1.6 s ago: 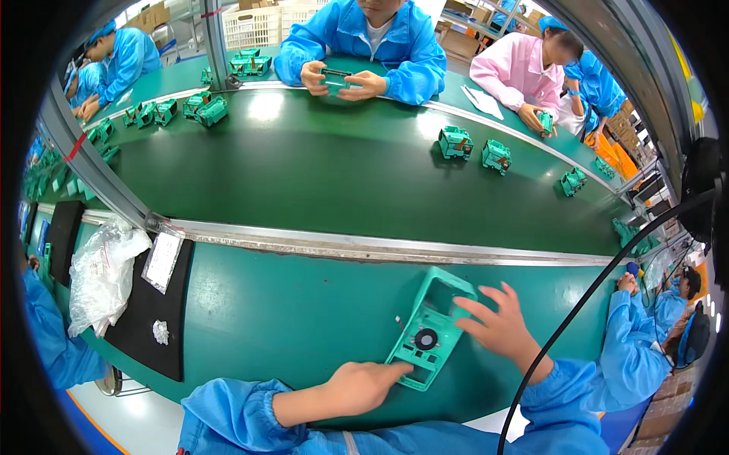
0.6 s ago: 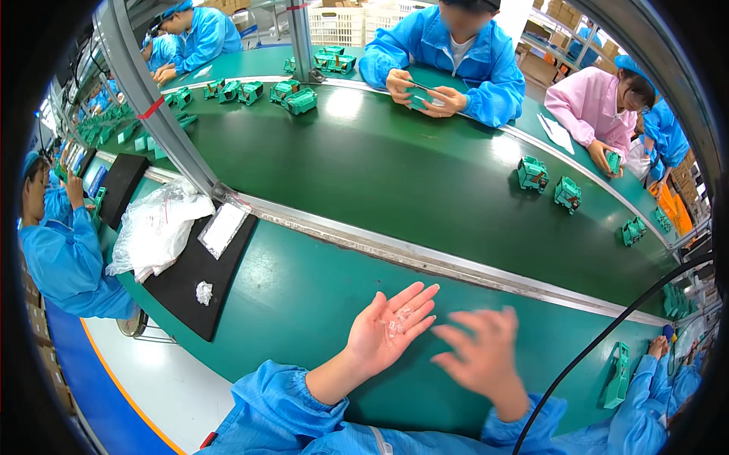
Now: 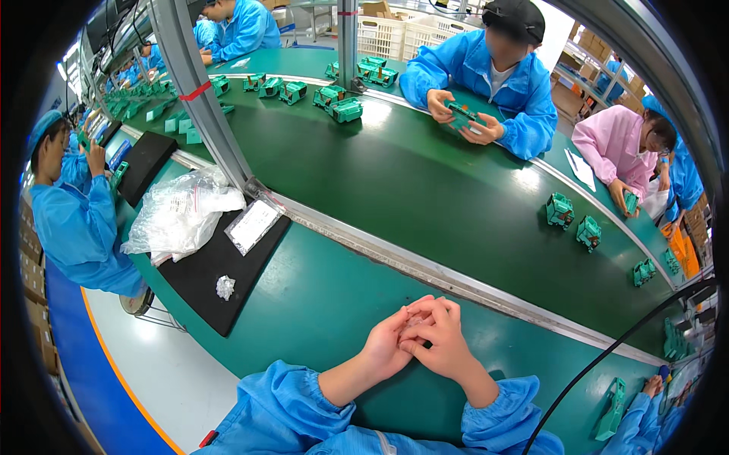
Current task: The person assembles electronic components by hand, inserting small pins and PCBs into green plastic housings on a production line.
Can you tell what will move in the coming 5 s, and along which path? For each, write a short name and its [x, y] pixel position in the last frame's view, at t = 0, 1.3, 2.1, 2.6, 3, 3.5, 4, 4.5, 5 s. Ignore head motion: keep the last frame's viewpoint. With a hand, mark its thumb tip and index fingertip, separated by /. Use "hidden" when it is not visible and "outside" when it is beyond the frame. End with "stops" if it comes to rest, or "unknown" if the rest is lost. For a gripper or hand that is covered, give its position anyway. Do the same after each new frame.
handful of small clear pins: [409, 328] [405, 339] [399, 336] [393, 332] hidden hidden hidden hidden hidden
small clear pin: hidden hidden [440, 319] [431, 326] [426, 323] [425, 325] [429, 325] [428, 320] [425, 313]
left hand: [406, 307]/[430, 301] [402, 309]/[432, 307] [405, 317]/[418, 301] [396, 307]/[408, 300] [413, 318]/[425, 321] [419, 325]/[424, 323] [422, 325]/[428, 324] [421, 318]/[425, 317] [416, 307]/[420, 311]
right hand: [407, 345]/[408, 337] [416, 339]/[419, 334] [441, 321]/[444, 317] [430, 326]/[438, 323] [427, 325]/[436, 322] [426, 325]/[431, 323] [427, 327]/[434, 324] [430, 322]/[437, 322] [430, 316]/[432, 314]

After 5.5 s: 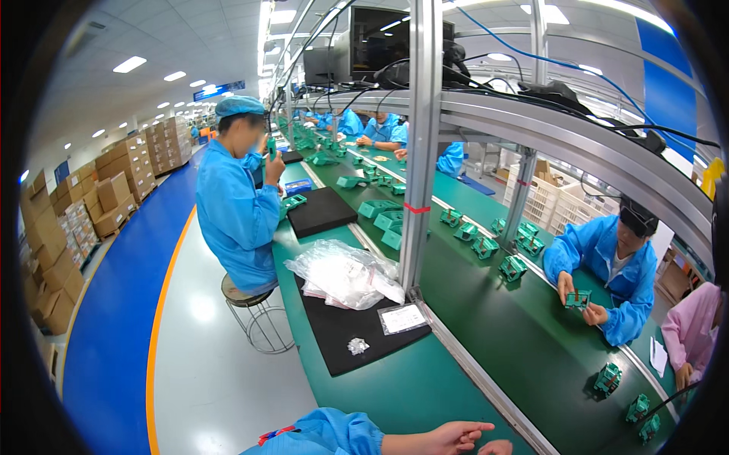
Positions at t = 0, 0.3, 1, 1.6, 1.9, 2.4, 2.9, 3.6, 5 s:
green plastic housing with fan: hidden hidden hidden hidden [418, 239] [418, 239] [411, 230] [405, 330] outside
left hand: [482, 423]/[489, 430] [494, 444]/[495, 449] [488, 440]/[497, 445] [346, 231]/[351, 232] [378, 211]/[379, 208] [377, 250]/[379, 247] [372, 234]/[375, 228] [304, 337]/[313, 334] outside
right hand: [481, 454]/outside outside outside outside outside outside [451, 454]/[454, 454] outside outside

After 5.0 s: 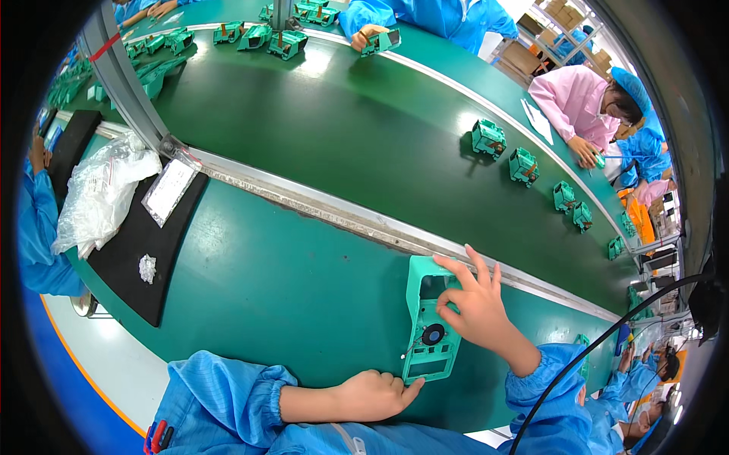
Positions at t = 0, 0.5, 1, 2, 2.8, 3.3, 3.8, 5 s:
green plastic housing with fan: [429, 321] [432, 320] [453, 323] [613, 345] stops
left hand: [392, 396]/[421, 382] [393, 394]/[420, 379] [379, 381]/[407, 368] [330, 293]/[337, 305] [310, 271]/[329, 276] [293, 274]/[307, 271] [315, 288]/[331, 282] [279, 240]/[281, 222]
right hand: [447, 310]/[455, 311] [450, 304]/[455, 306] [502, 311]/[489, 306] [507, 317]/[520, 309] [313, 312]/[321, 303] [315, 294]/[319, 286] [336, 300]/[339, 289] [404, 303]/[410, 302]

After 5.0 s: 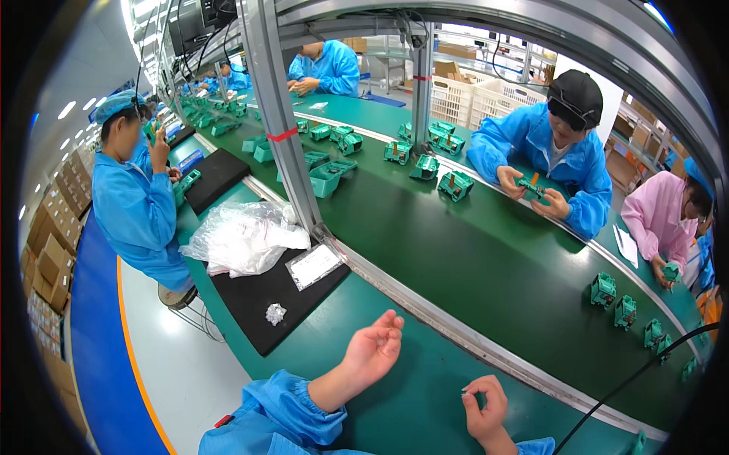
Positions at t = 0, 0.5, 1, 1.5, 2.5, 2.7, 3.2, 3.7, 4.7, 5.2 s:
green plastic housing with fan: [330, 176] [330, 176] [330, 176] [329, 177] [508, 415] [530, 399] [514, 397] [509, 396] [513, 397] [517, 396]
left hand: [386, 325]/[392, 314] [370, 305]/[382, 295] [371, 290]/[382, 296] [331, 185]/[324, 176] [484, 383]/[493, 383] [483, 391]/[509, 384] [432, 450]/[464, 447] stops
right hand: [465, 394]/[470, 394] [465, 394]/[471, 394] [464, 392]/[470, 392] [458, 387]/[462, 389] [529, 407]/[530, 410] [534, 415]/[536, 418] [521, 406]/[525, 409] [520, 402]/[526, 403] stops

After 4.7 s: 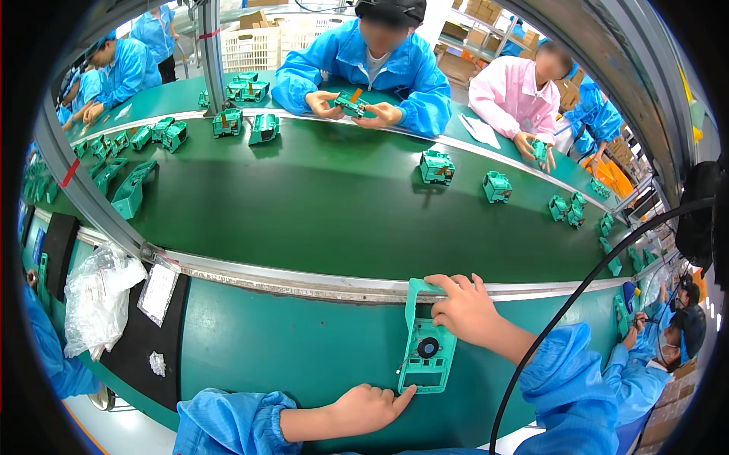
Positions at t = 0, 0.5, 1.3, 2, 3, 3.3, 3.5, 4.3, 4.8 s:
green plastic housing with fan: [427, 338] [430, 334] [526, 311] [591, 329] [591, 329] [591, 329] [591, 329] [591, 329] hidden
left hand: [385, 407]/[411, 390] [382, 405]/[411, 388] [383, 358]/[392, 359] [364, 339]/[363, 376] [367, 335]/[375, 345] [367, 334]/[368, 345] [362, 335]/[363, 344] [364, 340]/[368, 347] [187, 194]/[174, 184]
right hand: [440, 325]/[445, 319] [440, 322]/[446, 317] [536, 341]/[540, 334] [461, 353]/[464, 336] [380, 341]/[384, 339] [378, 341]/[382, 337] [374, 341]/[377, 336] [374, 343]/[380, 340] [373, 328]/[376, 329]

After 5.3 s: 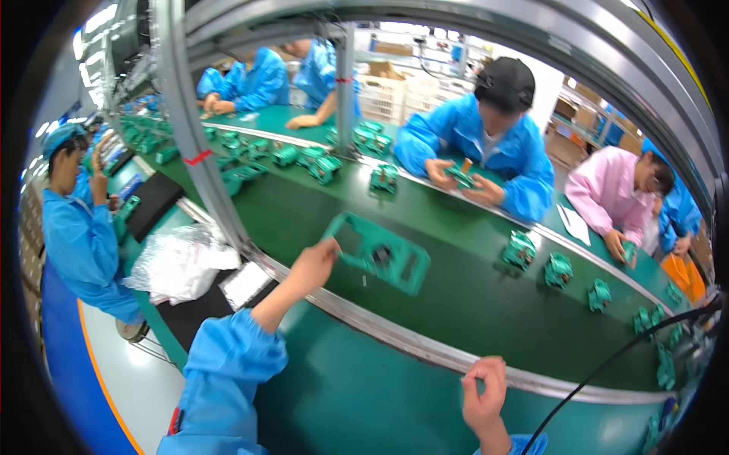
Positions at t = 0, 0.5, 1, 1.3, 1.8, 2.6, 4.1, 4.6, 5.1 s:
green plastic housing with fan: [379, 253] [442, 402] [430, 403] [428, 402] [427, 403] [499, 419] hidden hidden hidden
left hand: [330, 260]/[334, 254] [421, 417]/[450, 414] outside outside outside [412, 422]/[425, 428] [415, 404]/[428, 404] [425, 410]/[421, 421] [418, 405]/[418, 415]
right hand: [462, 379]/[468, 382] [473, 412]/[479, 408] [462, 404]/[468, 403] [462, 404]/[468, 401] [460, 401]/[464, 394] [543, 436]/[543, 430] [439, 410]/[441, 408] [422, 421]/[434, 418] [422, 412]/[429, 411]

